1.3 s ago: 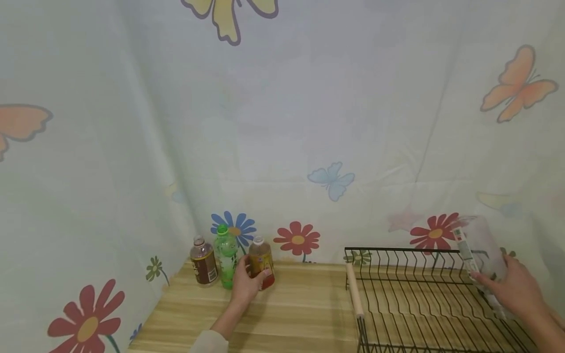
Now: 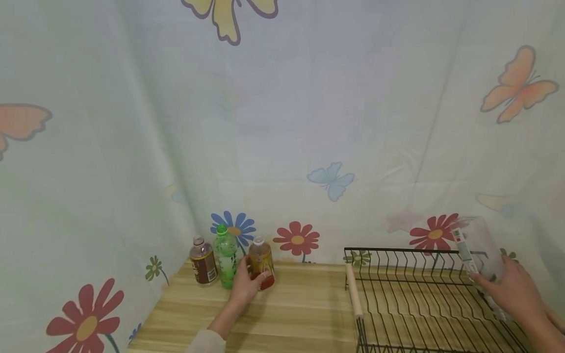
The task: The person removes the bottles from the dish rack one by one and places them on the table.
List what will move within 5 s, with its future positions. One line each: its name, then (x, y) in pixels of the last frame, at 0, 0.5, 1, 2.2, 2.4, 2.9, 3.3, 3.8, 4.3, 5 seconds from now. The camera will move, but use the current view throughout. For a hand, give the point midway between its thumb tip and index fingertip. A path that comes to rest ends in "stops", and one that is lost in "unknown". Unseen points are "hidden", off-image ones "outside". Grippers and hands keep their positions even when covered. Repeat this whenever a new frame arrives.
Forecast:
clear plastic bottle with green and white label: (482, 260) (481, 260) (477, 248) (374, 234) (361, 246) (357, 268) (359, 270) (358, 272) (360, 271) (353, 265)
left hand: (255, 260) (255, 261) (253, 254) (309, 249) (320, 250) (337, 265) (335, 269) (335, 270) (337, 270) (331, 264)
right hand: (476, 263) (476, 263) (477, 254) (380, 240) (370, 249) (354, 268) (351, 269) (350, 271) (351, 270) (348, 262)

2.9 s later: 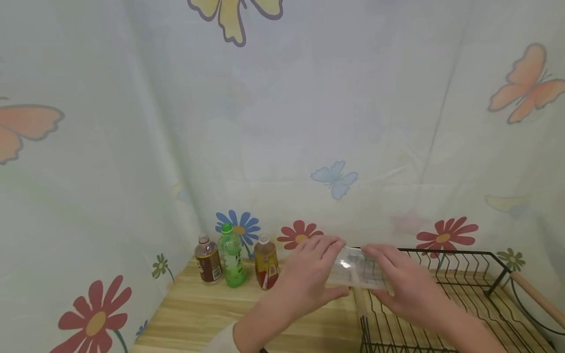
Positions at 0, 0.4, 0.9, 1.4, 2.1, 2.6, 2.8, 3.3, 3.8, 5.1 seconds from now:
clear plastic bottle with green and white label: (360, 268) (363, 270) (362, 271) (364, 271) (356, 265) (334, 239) (324, 235) (311, 237) (313, 247) (308, 254)
left hand: (340, 265) (339, 268) (338, 270) (340, 270) (334, 263) (316, 247) (309, 243) (302, 243) (305, 253) (301, 261)
right hand: (358, 268) (355, 268) (353, 271) (354, 270) (352, 262) (385, 242) (397, 250) (399, 285) (402, 315) unknown

